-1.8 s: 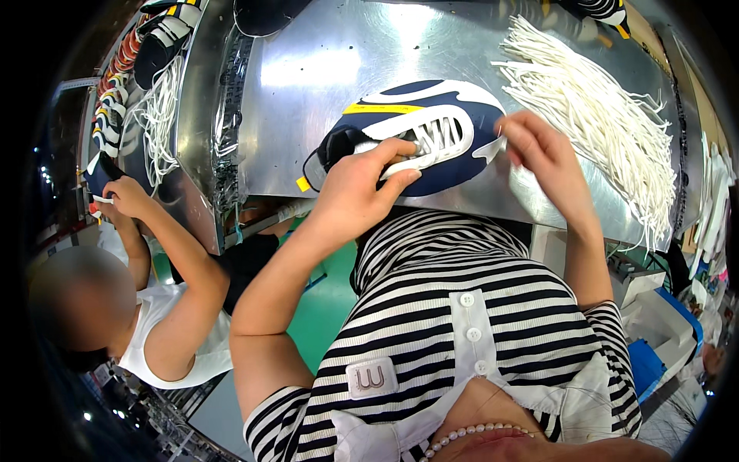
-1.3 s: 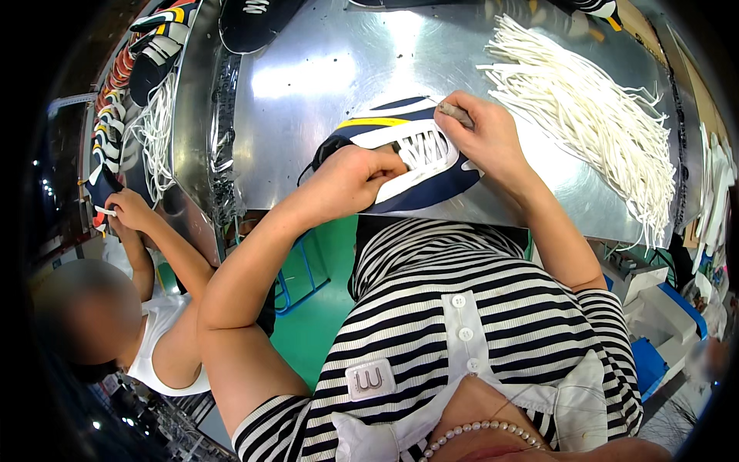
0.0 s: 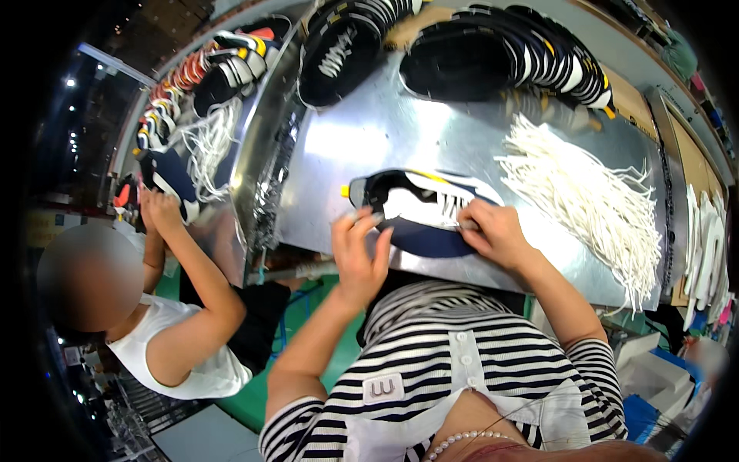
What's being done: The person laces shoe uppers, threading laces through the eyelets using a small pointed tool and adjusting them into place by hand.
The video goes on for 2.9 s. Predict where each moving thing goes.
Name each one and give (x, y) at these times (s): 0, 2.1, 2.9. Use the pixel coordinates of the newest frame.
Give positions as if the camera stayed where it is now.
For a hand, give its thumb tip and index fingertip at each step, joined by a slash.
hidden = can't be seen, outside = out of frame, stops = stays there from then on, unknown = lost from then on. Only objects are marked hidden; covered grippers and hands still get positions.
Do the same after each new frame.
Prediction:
navy and white shoe upper: (425, 213) (330, 75) (330, 75)
navy and white shoe upper: hidden (397, 190) (393, 204)
white shoelace: (448, 209) (327, 64) (327, 64)
small pointed lacing tool: (468, 224) hidden (457, 176)
left hand: (389, 231)/(372, 214) (471, 231)/(477, 217) (410, 180)/(419, 195)

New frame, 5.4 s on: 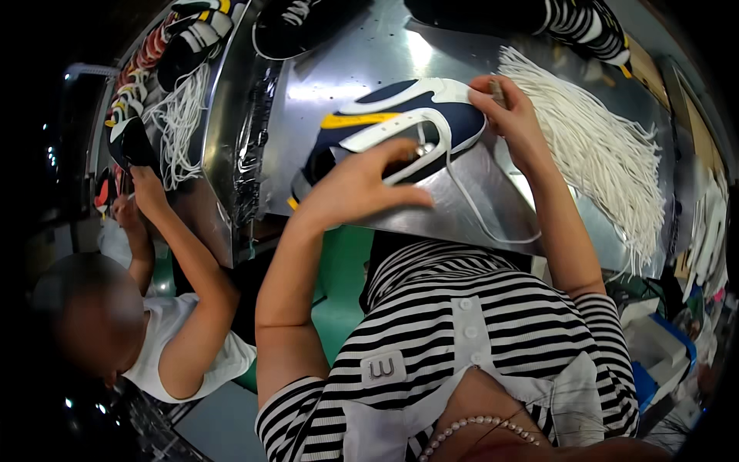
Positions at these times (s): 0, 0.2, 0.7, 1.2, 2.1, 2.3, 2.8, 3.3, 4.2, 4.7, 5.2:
navy and white shoe upper: (393, 133) (370, 130) (335, 50) (394, 154) (388, 149) (389, 147) (388, 149) (386, 146) (371, 161) (375, 173) (379, 176)
white shoelace: (462, 191) (450, 179) (395, 131) (526, 161) (433, 139) (432, 141) (432, 143) (431, 145) (427, 190) (433, 203) (434, 206)
small pointed lacing tool: (498, 92) (460, 140) (489, 238) (544, 161) (466, 157) hidden hidden hidden (521, 165) (466, 133) (469, 144)
left hand: (414, 163)/(405, 149) (395, 171)/(390, 158) (343, 114)/(333, 99) (393, 174)/(388, 158) (428, 156)/(409, 150) (424, 156)/(406, 151) (425, 157)/(409, 153) (423, 161)/(411, 156) (391, 196)/(390, 191) (408, 179)/(401, 197) (419, 187)/(416, 185)
right hand: (457, 99)/(459, 87) (445, 136)/(445, 135) (490, 242)/(487, 238) (523, 178)/(518, 174) (447, 154)/(450, 141) (452, 167)/(453, 160) (449, 164)/(448, 163) (448, 165)/(448, 167) (499, 171)/(504, 154) (434, 153)/(449, 132) (440, 154)/(455, 143)

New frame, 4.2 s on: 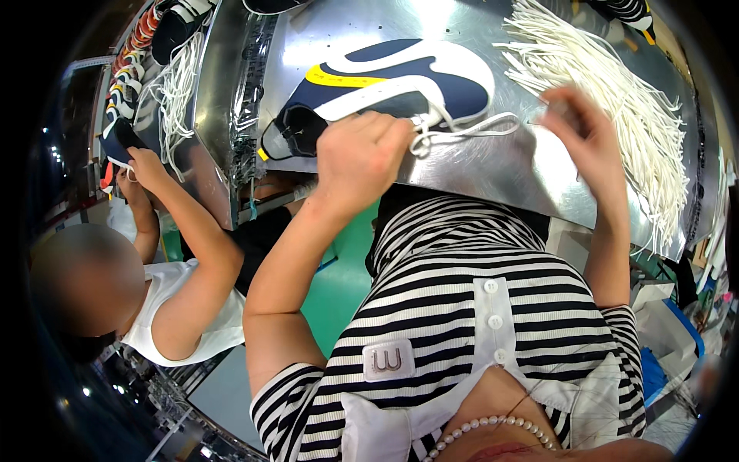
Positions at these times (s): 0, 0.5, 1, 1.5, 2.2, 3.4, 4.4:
navy and white shoe upper: (387, 95) (392, 110) (396, 115) (404, 115) (438, 102) (444, 90) (431, 98)
white shoelace: (450, 131) (457, 147) (458, 151) (461, 153) (286, 99) (399, 67) (466, 94)
small pointed lacing tool: (560, 113) (497, 72) (500, 86) (506, 89) hidden (537, 93) (493, 87)
left hand: (408, 135)/(407, 130) (430, 117)/(421, 140) (442, 128)/(438, 127) (423, 113)/(422, 108) (151, 128)/(147, 129) (356, 45)/(370, 46) (454, 67)/(443, 90)
right hand: (535, 117)/(540, 99) (459, 91)/(477, 71) (466, 93)/(484, 85) (474, 96)/(490, 91) (529, 92)/(534, 97) (510, 85)/(514, 84) (471, 91)/(479, 69)

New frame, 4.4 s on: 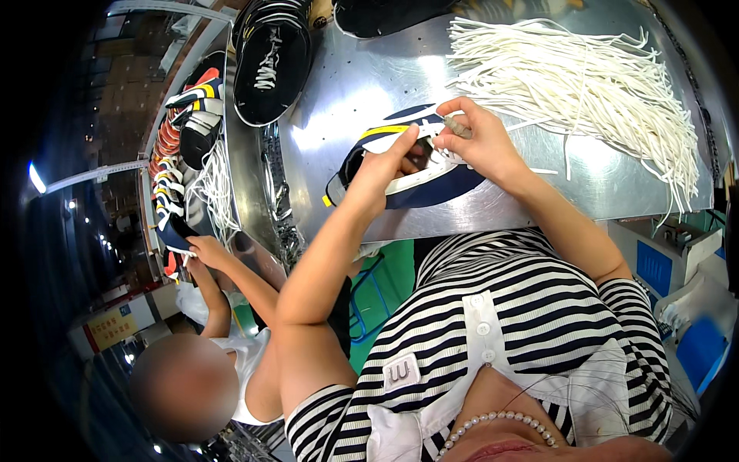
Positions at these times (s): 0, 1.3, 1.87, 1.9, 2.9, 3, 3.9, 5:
navy and white shoe upper: (410, 159) (392, 167) (410, 164) (410, 164) (403, 177) (399, 173) (407, 164) (397, 191)
white shoelace: (436, 144) (427, 170) (435, 152) (437, 153) (437, 161) (427, 150) (427, 161) (425, 178)
small pointed lacing tool: (456, 127) hidden hidden hidden hidden hidden hidden (417, 145)
left hand: (414, 128)/(420, 146) (415, 162)/(417, 169) (430, 149)/(430, 139) (429, 149)/(428, 137) (424, 195)/(414, 196) (417, 186)/(405, 183) (433, 184)/(420, 161) (414, 183)/(371, 156)
right hand: (439, 140)/(440, 116) (433, 154)/(436, 147) (444, 114)/(442, 110) (444, 114)/(441, 109) (432, 119)/(434, 113) (440, 133)/(442, 128) (436, 175)/(442, 161) (402, 162)/(404, 160)

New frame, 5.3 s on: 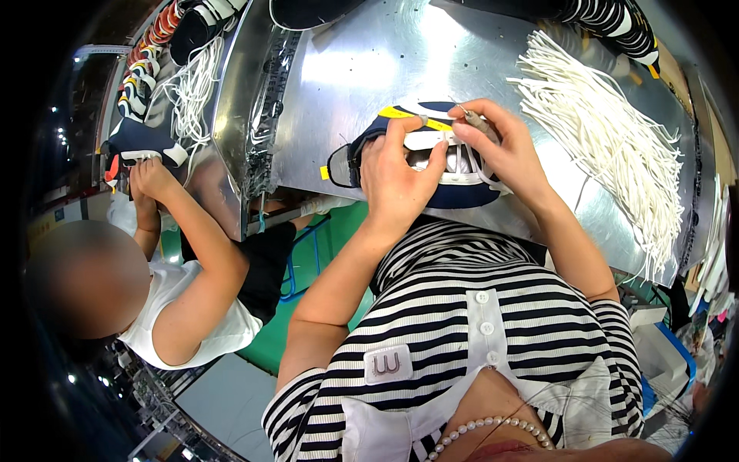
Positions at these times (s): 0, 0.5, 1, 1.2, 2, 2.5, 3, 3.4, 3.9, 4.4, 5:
navy and white shoe upper: (425, 155) (421, 146) (434, 135) (429, 133) (391, 106) (415, 90) (416, 129) (412, 122) (433, 129) (405, 126) (422, 142)
white shoelace: (462, 159) (450, 156) (460, 149) (477, 141) (432, 128) (451, 118) (452, 122) (458, 116) (476, 128) (450, 126) (471, 156)
small pointed lacing tool: (479, 124) (476, 147) (497, 136) (505, 131) (471, 215) (472, 205) (482, 113) (490, 126) hidden hidden hidden
left hand: (445, 147)/(420, 125) (429, 145)/(409, 123) (424, 139)/(415, 113) (427, 121)/(413, 102) (418, 124)/(405, 113) (422, 128)/(418, 108) (436, 144)/(434, 130) (448, 144)/(429, 135) (461, 147)/(442, 135) (448, 163)/(439, 160) (459, 165)/(447, 161)
right hand: (457, 129)/(456, 119) (457, 146)/(464, 136) (484, 143)/(487, 135) (484, 138)/(495, 124) (466, 217)/(463, 207) (450, 218)/(446, 212) (455, 117)/(459, 103) (467, 129)/(475, 104) (481, 156)/(484, 153) (464, 138)/(464, 131) (482, 134)/(472, 122)

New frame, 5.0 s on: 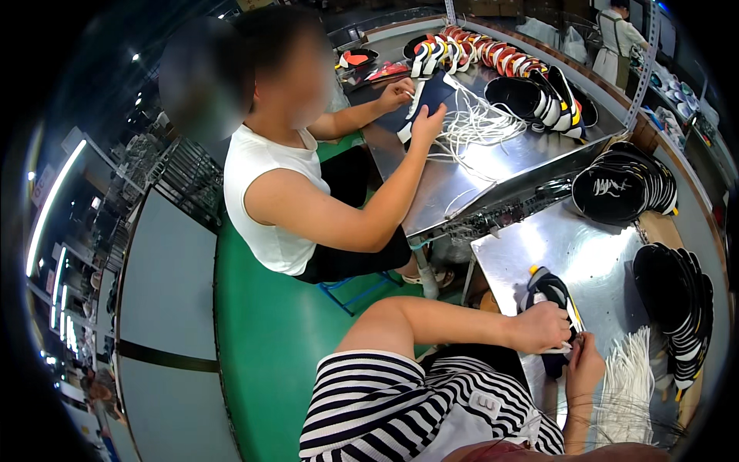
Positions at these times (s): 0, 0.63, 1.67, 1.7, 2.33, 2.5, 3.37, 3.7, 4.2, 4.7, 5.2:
navy and white shoe upper: (552, 318) (565, 328) (550, 315) (551, 314) (555, 330) (540, 345) (559, 317) (555, 317) (569, 315) (565, 320) (563, 317)
white shoelace: (562, 349) (589, 341) (560, 336) (561, 335) hidden hidden (568, 330) (566, 332) (570, 327) (577, 331) (571, 322)
small pointed lacing tool: hidden hidden (583, 332) (585, 334) hidden hidden (578, 344) (577, 339) (570, 370) (577, 351) (575, 343)
left hand: (556, 347)/(555, 339) (552, 342)/(554, 336) (565, 323)/(566, 296) (565, 323)/(567, 295) (558, 317)/(571, 300) (555, 329)/(569, 312) (569, 325)/(575, 298) (570, 319)/(572, 301) (563, 317)/(573, 291) (568, 320)/(571, 310) (558, 334)/(558, 319)
right hand: (579, 343)/(581, 333) (687, 325)/(693, 316) (575, 324)/(578, 317) (577, 325)/(581, 317) (568, 328)/(574, 319) (562, 335)/(566, 337) (573, 336)/(580, 325) (568, 334)/(572, 326) (561, 359)/(565, 351) (566, 338)/(561, 339) (570, 330)/(570, 328)

